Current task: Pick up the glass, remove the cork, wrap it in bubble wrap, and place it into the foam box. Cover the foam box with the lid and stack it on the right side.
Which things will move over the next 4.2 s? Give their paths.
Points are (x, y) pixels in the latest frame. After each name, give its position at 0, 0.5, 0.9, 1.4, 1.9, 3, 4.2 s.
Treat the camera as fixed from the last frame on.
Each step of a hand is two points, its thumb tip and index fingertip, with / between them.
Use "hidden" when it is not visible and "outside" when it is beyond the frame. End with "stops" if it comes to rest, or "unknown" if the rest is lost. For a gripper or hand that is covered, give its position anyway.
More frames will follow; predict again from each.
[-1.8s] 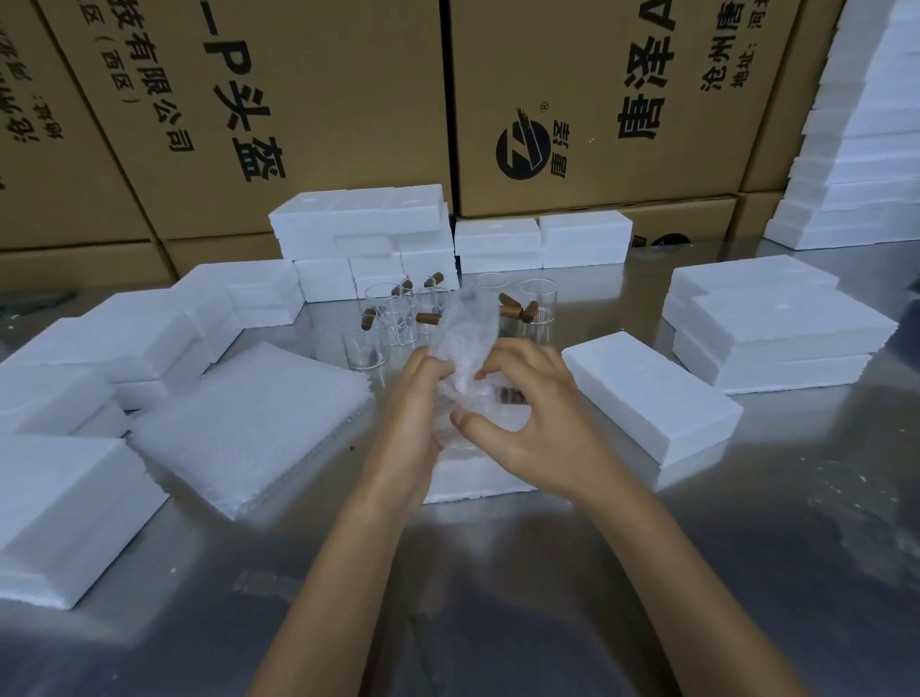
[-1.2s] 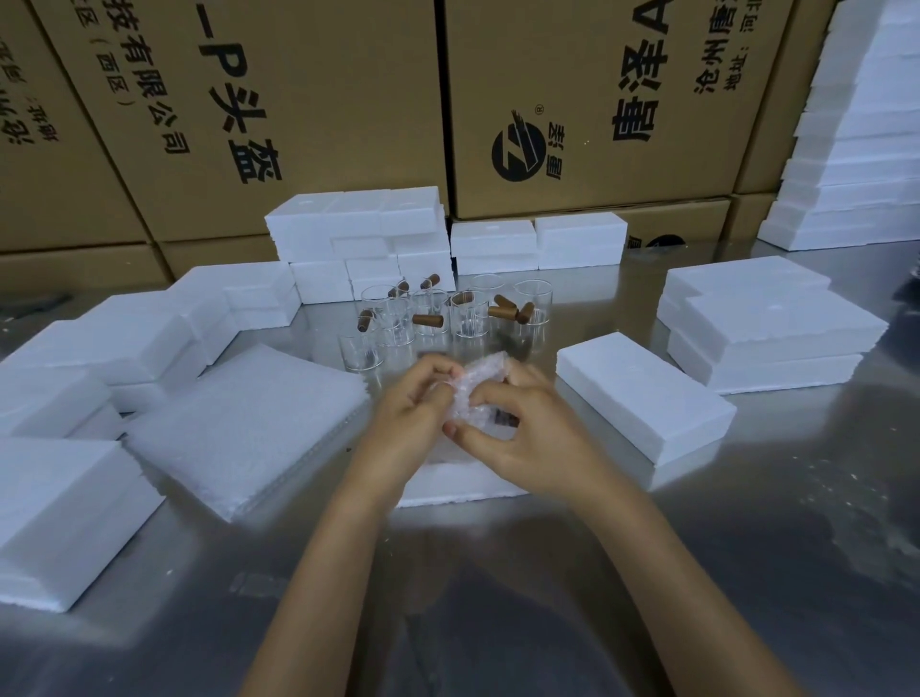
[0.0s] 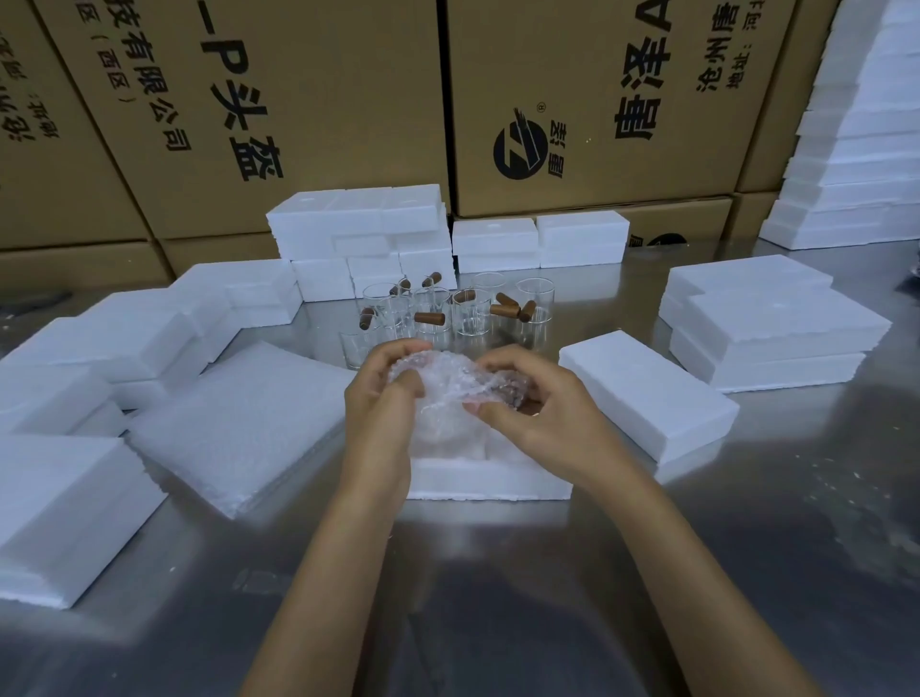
bubble-wrapped glass cup: (448, 400) (449, 402) (449, 414) (447, 420) (451, 417) hidden hidden
white foam box lid: (648, 392) (648, 392) (648, 392) (648, 392) (648, 392) (472, 392) (488, 408)
left hand: (417, 387)/(432, 347) (415, 394)/(442, 354) (403, 402)/(441, 362) (401, 398)/(438, 378) (404, 393)/(439, 383) (411, 333)/(428, 339) (434, 393)/(422, 370)
right hand: (465, 403)/(471, 371) (472, 399)/(477, 381) (474, 405)/(475, 398) (469, 409)/(460, 407) (472, 402)/(471, 383) (487, 433)/(482, 355) (494, 447)/(506, 340)

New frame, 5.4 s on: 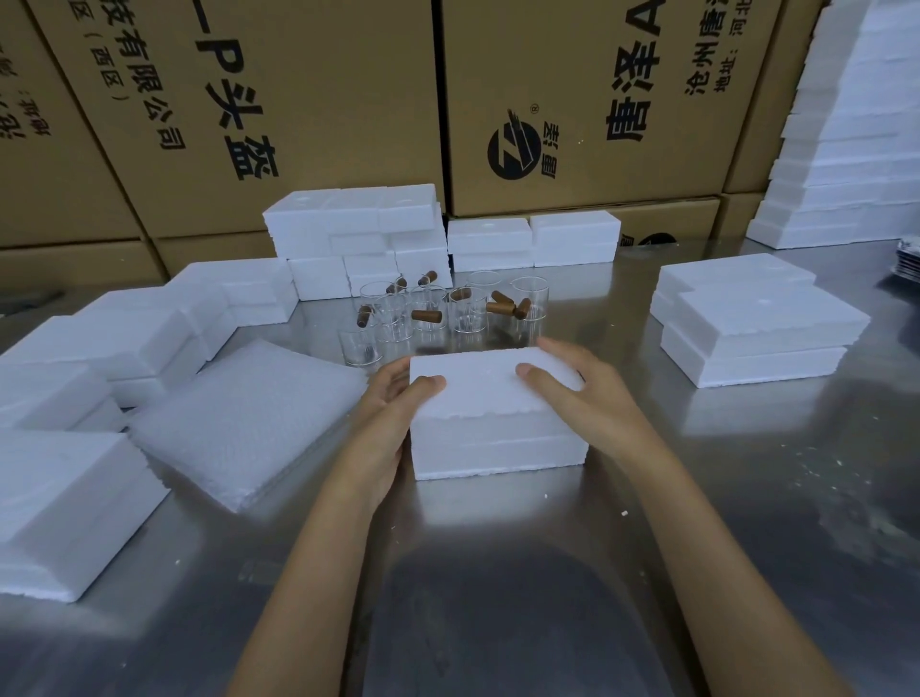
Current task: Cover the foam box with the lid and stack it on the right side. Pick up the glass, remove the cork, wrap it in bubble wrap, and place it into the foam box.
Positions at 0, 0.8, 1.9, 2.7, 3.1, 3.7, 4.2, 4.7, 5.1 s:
white foam box base: (497, 454) (573, 435) (762, 425) (746, 363) (728, 367) stops
white foam box lid: (496, 394) (552, 385) (738, 375) (724, 323) (723, 334) stops
white foam box base: (413, 239) (413, 239) (413, 239) (413, 239) (413, 239) (413, 239) (413, 239) (441, 222) (451, 192)
white foam box lid: (408, 205) (408, 205) (408, 205) (408, 205) (408, 205) (408, 205) (410, 200) (436, 193) (445, 149)
closed white foam box: (763, 332) (763, 332) (773, 317) (740, 277) (727, 284) stops
left hand: (441, 377)/(429, 355) (443, 373)/(470, 372) (427, 380)/(449, 377) (433, 379)/(455, 377) (441, 392)/(460, 387) (378, 264)/(387, 253) (398, 235)/(398, 194) (430, 223)/(428, 188) (439, 203)/(436, 159)
right hand: (517, 365)/(530, 339) (460, 415)/(475, 377) (654, 406)/(683, 357) (661, 372)/(676, 317) (538, 395)/(538, 348) (452, 224)/(472, 234) (452, 207)/(451, 231) (465, 201)/(449, 213) (459, 158)/(458, 185)

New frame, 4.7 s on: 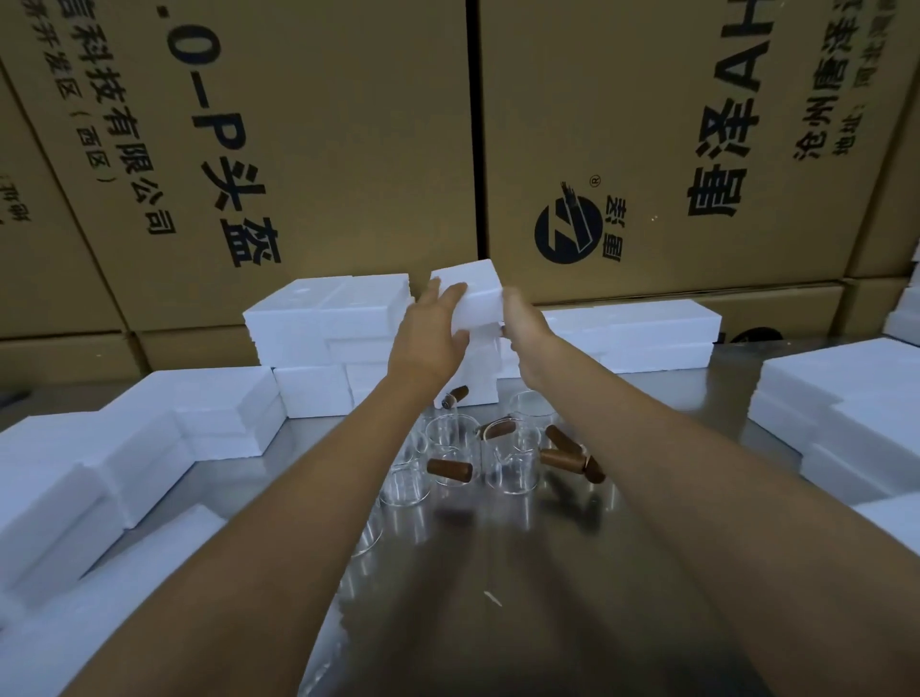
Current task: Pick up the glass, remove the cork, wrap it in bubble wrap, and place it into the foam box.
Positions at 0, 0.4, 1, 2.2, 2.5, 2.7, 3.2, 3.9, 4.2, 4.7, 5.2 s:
white foam box base: (474, 328) (491, 296) outside outside hidden hidden hidden hidden hidden hidden hidden
white foam box lid: (469, 289) (484, 232) outside outside hidden hidden hidden hidden hidden hidden hidden
glass cup with wooden handle: (364, 525) (364, 525) (364, 525) (364, 525) (364, 525) (364, 525) (352, 520) (495, 637) (526, 612) (515, 653) (548, 618)
left hand: (460, 326)/(458, 280) (471, 310)/(469, 247) outside/(384, 606) outside outside/(362, 689) (280, 614)/(293, 563) (335, 521)/(347, 525) outside/(442, 582) (415, 612)/(441, 580) outside/(461, 578) outside/(427, 552)
right hand: (508, 297)/(486, 313) (504, 248)/(500, 282) outside outside/(859, 653) outside outside outside outside/(541, 597) outside/(564, 648) outside/(516, 656) (592, 689)/(565, 648)

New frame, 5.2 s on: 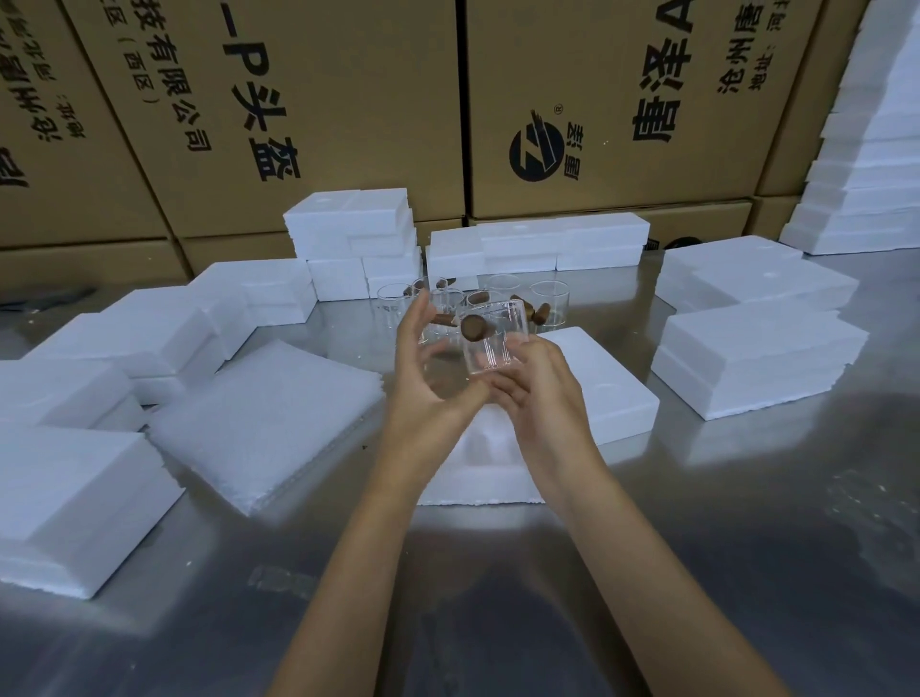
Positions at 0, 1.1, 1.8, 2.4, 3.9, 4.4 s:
glass cup with wooden handle: (494, 336) (473, 352) (480, 337) (480, 338) (507, 330) (497, 324)
bubble wrap sheet: (266, 418) (266, 418) (266, 418) (266, 418) (269, 398) (368, 375)
left hand: (498, 372)/(440, 288) (482, 385)/(449, 316) (505, 361)/(466, 322) (504, 369)/(452, 315) (289, 376)/(284, 376) (359, 348)/(365, 354)
right hand: (508, 344)/(500, 341) (527, 348)/(519, 344) (527, 338)/(512, 374) (514, 346)/(495, 378) (534, 346)/(522, 370) (524, 344)/(511, 365)

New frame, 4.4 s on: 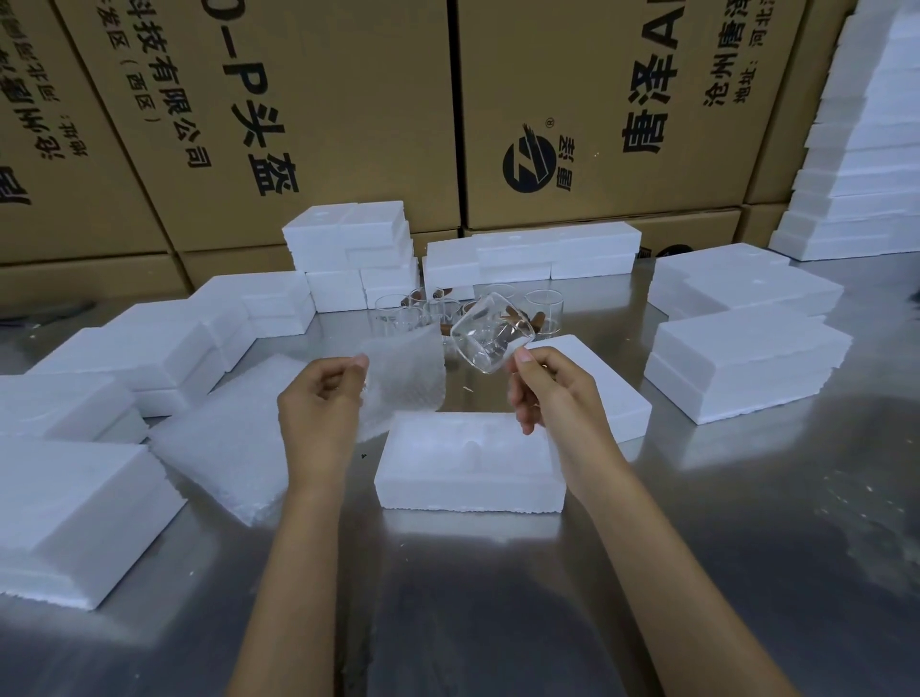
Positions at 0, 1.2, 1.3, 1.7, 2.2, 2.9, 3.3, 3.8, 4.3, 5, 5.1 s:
glass cup with wooden handle: (492, 333) (522, 328) (522, 327) (471, 363) (459, 373) (449, 376) (445, 375) (409, 341) (407, 332) (493, 389) (495, 388)
bubble wrap sheet: (367, 385) (520, 341) (518, 343) (478, 381) (484, 402) (476, 394) (473, 390) (434, 343) (435, 322) (505, 348) (508, 344)
left hand: (358, 358)/(363, 364) (537, 420)/(546, 430) (514, 406)/(535, 419) (440, 343)/(441, 332) (450, 362)/(416, 344) (436, 358)/(420, 336) (444, 341)/(404, 325) (379, 330)/(403, 312) (373, 331)/(399, 313) (487, 401)/(477, 356) (508, 396)/(486, 356)
right hand: (518, 352)/(505, 373) (511, 380)/(482, 385) (510, 366)/(479, 388) (466, 377)/(438, 373) (476, 403)/(456, 398) (491, 406)/(475, 402) unknown

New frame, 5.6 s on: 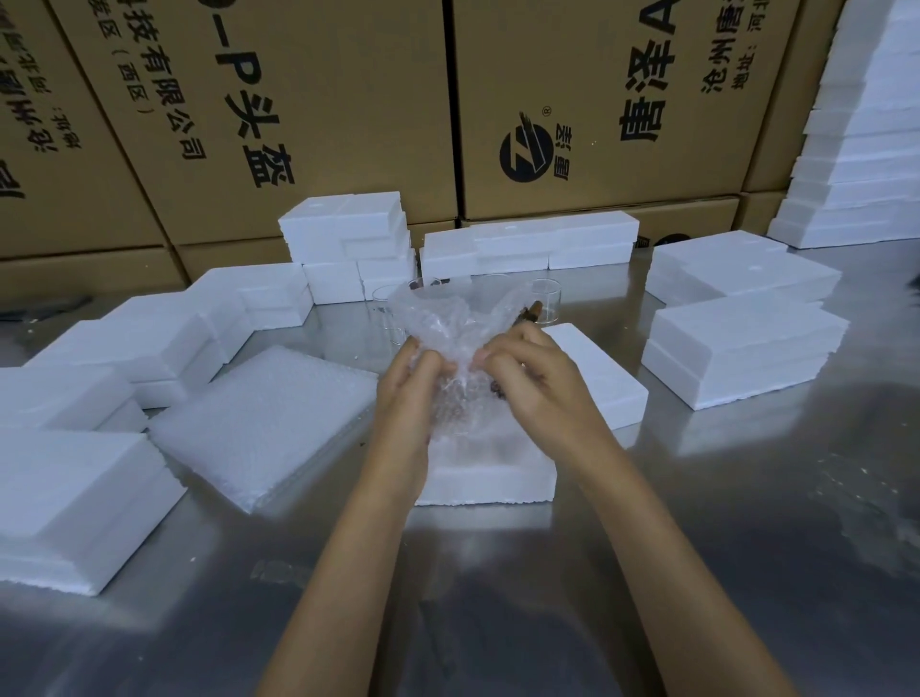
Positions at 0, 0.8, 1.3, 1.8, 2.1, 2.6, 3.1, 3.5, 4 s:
glass cup with wooden handle: (460, 392) (606, 432) (591, 447) (584, 443) (595, 452) (591, 459) (592, 448) (500, 384) (403, 420)
bubble wrap sheet: (463, 359) (621, 406) (594, 432) (585, 435) (597, 447) (591, 456) (599, 442) (506, 382) (407, 418)
left hand: (454, 371)/(460, 350) (609, 429)/(607, 410) (587, 437)/(583, 451) (599, 447)/(588, 419) (612, 465)/(602, 439) (612, 470)/(598, 447) (614, 476)/(594, 456) (506, 407)/(496, 321) (412, 440)/(407, 378)
right hand: (479, 354)/(467, 378) (638, 404)/(629, 406) (616, 419)/(598, 423) (619, 439)/(607, 473) (653, 421)/(611, 433) (628, 430)/(589, 446) (649, 438)/(637, 430) (530, 404)/(532, 381) (439, 419)/(443, 405)

